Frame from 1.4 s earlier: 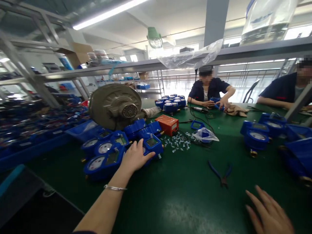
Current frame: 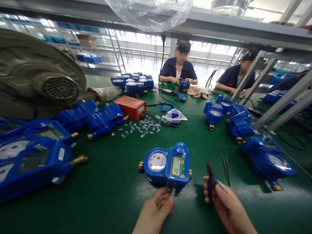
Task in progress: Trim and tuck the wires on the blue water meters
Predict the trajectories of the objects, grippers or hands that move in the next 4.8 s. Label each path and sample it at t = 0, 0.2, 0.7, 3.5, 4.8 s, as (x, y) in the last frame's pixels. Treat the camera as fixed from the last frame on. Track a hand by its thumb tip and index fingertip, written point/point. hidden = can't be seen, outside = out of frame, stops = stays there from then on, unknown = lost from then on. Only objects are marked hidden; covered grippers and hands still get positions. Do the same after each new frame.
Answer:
blue water meter: (166, 166) (167, 164) (168, 164) (176, 159) (182, 164)
blue-handled cutting pliers: (211, 182) (202, 213) (190, 215) hidden (218, 203)
left hand: (174, 198)/(174, 193) (181, 189)/(181, 189) (179, 188)/(184, 201) (181, 155)/(186, 143) (174, 167)/(172, 150)
right hand: (217, 186)/(205, 179) (210, 228)/(194, 212) (192, 220)/(185, 230) unknown

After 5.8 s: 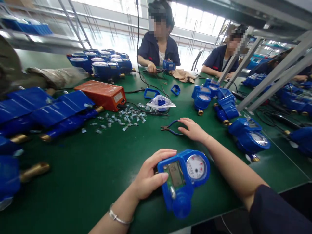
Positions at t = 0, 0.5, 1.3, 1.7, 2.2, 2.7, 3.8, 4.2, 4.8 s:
blue water meter: (183, 179) (182, 157) (187, 166) (185, 163) (184, 159) (188, 165) (187, 162) stops
brass tweezers: (216, 148) (215, 147) (227, 162) (236, 175) (226, 227) (220, 218) (213, 215) (214, 213) (210, 189)
left hand: (170, 177)/(176, 155) (165, 149)/(171, 141) (175, 161)/(179, 147) (174, 156)/(176, 144) (170, 157)/(172, 149) (169, 169)/(166, 158) (181, 183)/(196, 184) (181, 183)/(196, 185) (181, 178)/(199, 186)
right hand: (181, 129)/(180, 122) (212, 151)/(215, 142) (232, 168)/(232, 154) (237, 182)/(232, 179) (217, 213)/(209, 205) (208, 205)/(204, 202) (206, 205)/(199, 203) (204, 203)/(198, 203) (203, 189)/(204, 191)

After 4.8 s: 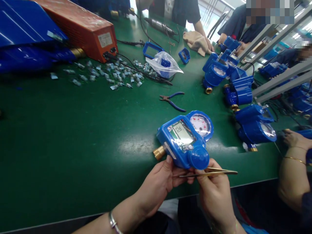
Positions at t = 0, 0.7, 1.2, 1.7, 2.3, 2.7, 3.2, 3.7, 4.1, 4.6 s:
blue water meter: (186, 138) (186, 137) (186, 137) (185, 135) (173, 131) (170, 135) stops
brass tweezers: (210, 173) (217, 186) (209, 179) (258, 178) (227, 146) (214, 148) (214, 155) (214, 149) (214, 157) (205, 141)
left hand: (174, 154)/(192, 165) (176, 157)/(189, 162) (176, 157)/(189, 162) (171, 155)/(185, 160) (145, 142)/(148, 152) (141, 146)/(150, 159) (169, 157)/(174, 169) (173, 156)/(176, 170) (174, 156)/(177, 167) (175, 160)/(181, 173)
right hand: (196, 169)/(197, 171) (199, 177)/(199, 177) (197, 175)/(196, 175) (237, 167)/(237, 167) (215, 143)/(211, 145) (195, 149)/(189, 150) (189, 152)/(186, 151) (189, 150)/(186, 148) (186, 152)/(181, 150) (187, 148)/(180, 147)

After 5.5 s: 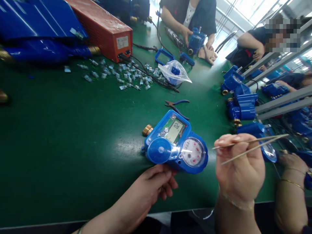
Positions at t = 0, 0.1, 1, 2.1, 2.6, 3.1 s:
blue water meter: (175, 144) (174, 142) (165, 161) (166, 152) (165, 142) (162, 143)
brass tweezers: (251, 145) (224, 130) (214, 171) (195, 185) (194, 163) (200, 168)
right hand: (231, 141)/(230, 142) (229, 131)/(227, 132) (192, 170)/(188, 174) (175, 181)/(172, 191) (175, 163)/(166, 168) (171, 162)/(161, 164)

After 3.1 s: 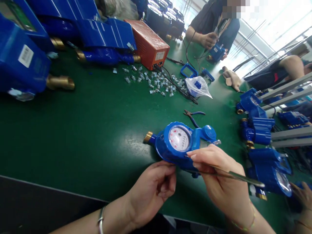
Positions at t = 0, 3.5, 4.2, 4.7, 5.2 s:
blue water meter: (183, 146) (179, 145) (186, 146) (193, 147) (193, 147)
brass tweezers: (227, 174) (192, 156) (213, 154) (231, 151) (237, 155)
left hand: (176, 169)/(175, 172) (176, 176)/(182, 186) unknown
right hand: (197, 164)/(192, 163) (187, 160)/(179, 163) unknown

